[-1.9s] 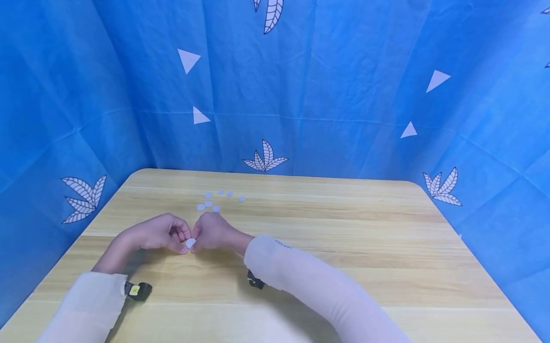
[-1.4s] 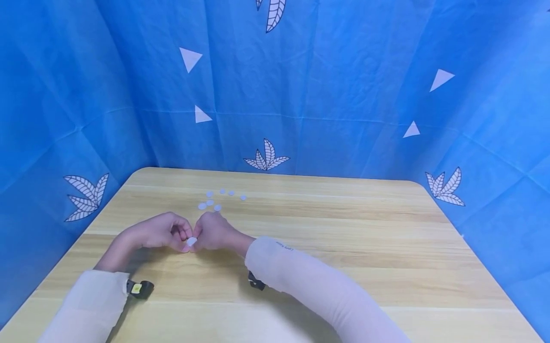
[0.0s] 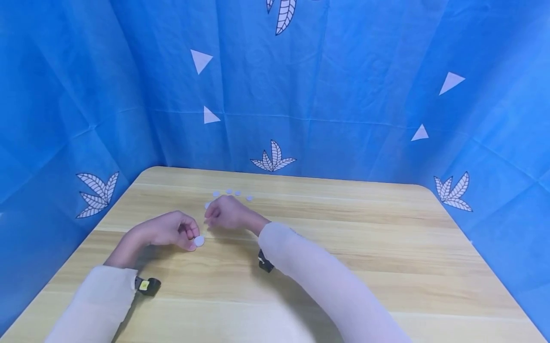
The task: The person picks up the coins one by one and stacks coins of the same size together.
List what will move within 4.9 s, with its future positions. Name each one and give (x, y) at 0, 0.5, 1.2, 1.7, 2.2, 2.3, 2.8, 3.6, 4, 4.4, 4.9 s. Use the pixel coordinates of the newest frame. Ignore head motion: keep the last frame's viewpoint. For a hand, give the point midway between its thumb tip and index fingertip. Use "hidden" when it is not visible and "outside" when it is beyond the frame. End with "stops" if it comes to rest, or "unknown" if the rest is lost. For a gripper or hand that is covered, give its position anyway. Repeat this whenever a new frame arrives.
large silver coin: (207, 205) (207, 205) (209, 206) (209, 205) (209, 206) (209, 206) (210, 206) (210, 204) (214, 204) (215, 207) (216, 217)
right hand: (204, 222) (206, 204) (203, 206) (203, 205) (205, 207) (206, 207) (206, 208) (207, 203) (208, 201) (210, 204) (210, 214)

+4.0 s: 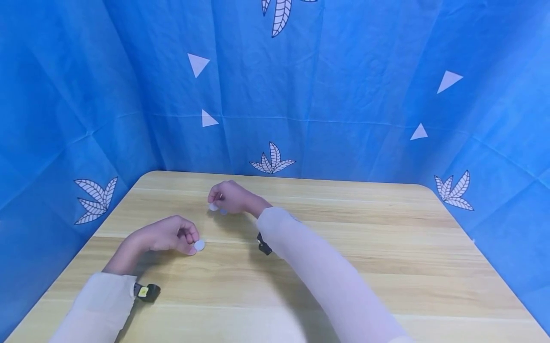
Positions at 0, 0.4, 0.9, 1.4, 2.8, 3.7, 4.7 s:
large silver coin: (213, 207) (215, 210) (216, 220) (210, 234) (200, 243) stops
right hand: (208, 204) (210, 208) (209, 217) (204, 231) (198, 240) (197, 247) (195, 249)

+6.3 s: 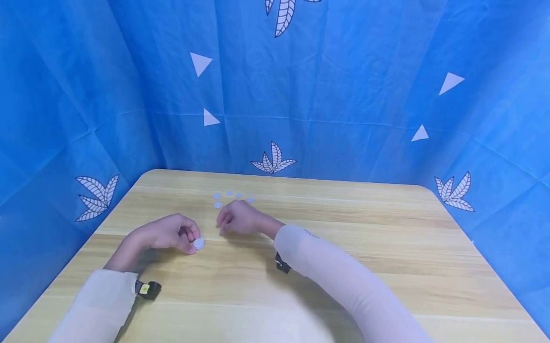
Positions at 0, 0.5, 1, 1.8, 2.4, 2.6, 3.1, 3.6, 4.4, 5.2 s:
medium silver coin: (225, 209) (225, 209) (224, 210) (226, 213) (230, 223) (230, 226) (233, 235) (234, 240) (233, 244) (233, 245)
right hand: (215, 230) (223, 217) (220, 210) (222, 214) (225, 225) (225, 228) (228, 237) (230, 242) (228, 247) (228, 248)

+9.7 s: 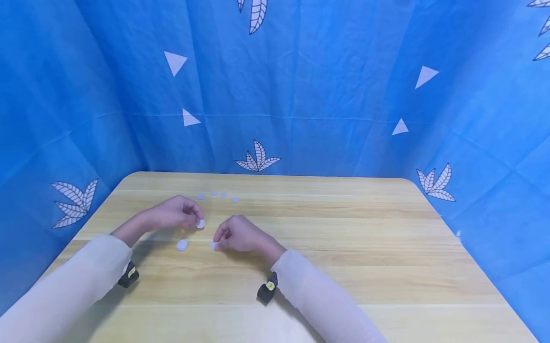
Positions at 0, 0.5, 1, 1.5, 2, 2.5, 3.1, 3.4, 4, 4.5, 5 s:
medium silver coin: (200, 224) (200, 227) (205, 234) (209, 240) (210, 242) (212, 244) stops
left hand: (194, 223) (194, 227) (199, 233) (201, 240) (202, 242) (203, 243) (204, 241) (203, 245) (203, 247) (204, 247) (202, 236)

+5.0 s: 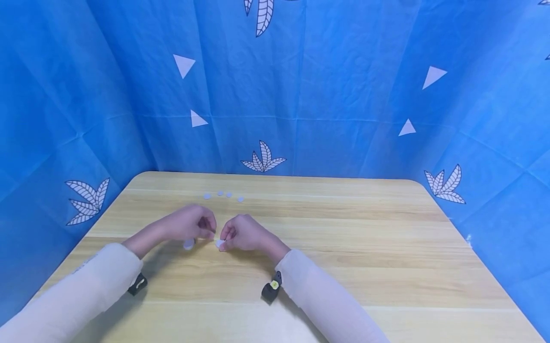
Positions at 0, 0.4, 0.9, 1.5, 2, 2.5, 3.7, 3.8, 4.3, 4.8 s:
medium silver coin: (207, 196) (207, 196) (207, 196) (207, 196) (207, 195) (208, 197) (207, 202) (207, 202) (204, 205) (205, 214)
left hand: (209, 235) (205, 216) (203, 196) (200, 196) (203, 195) (204, 197) (201, 200) (201, 201) (199, 203) (199, 213)

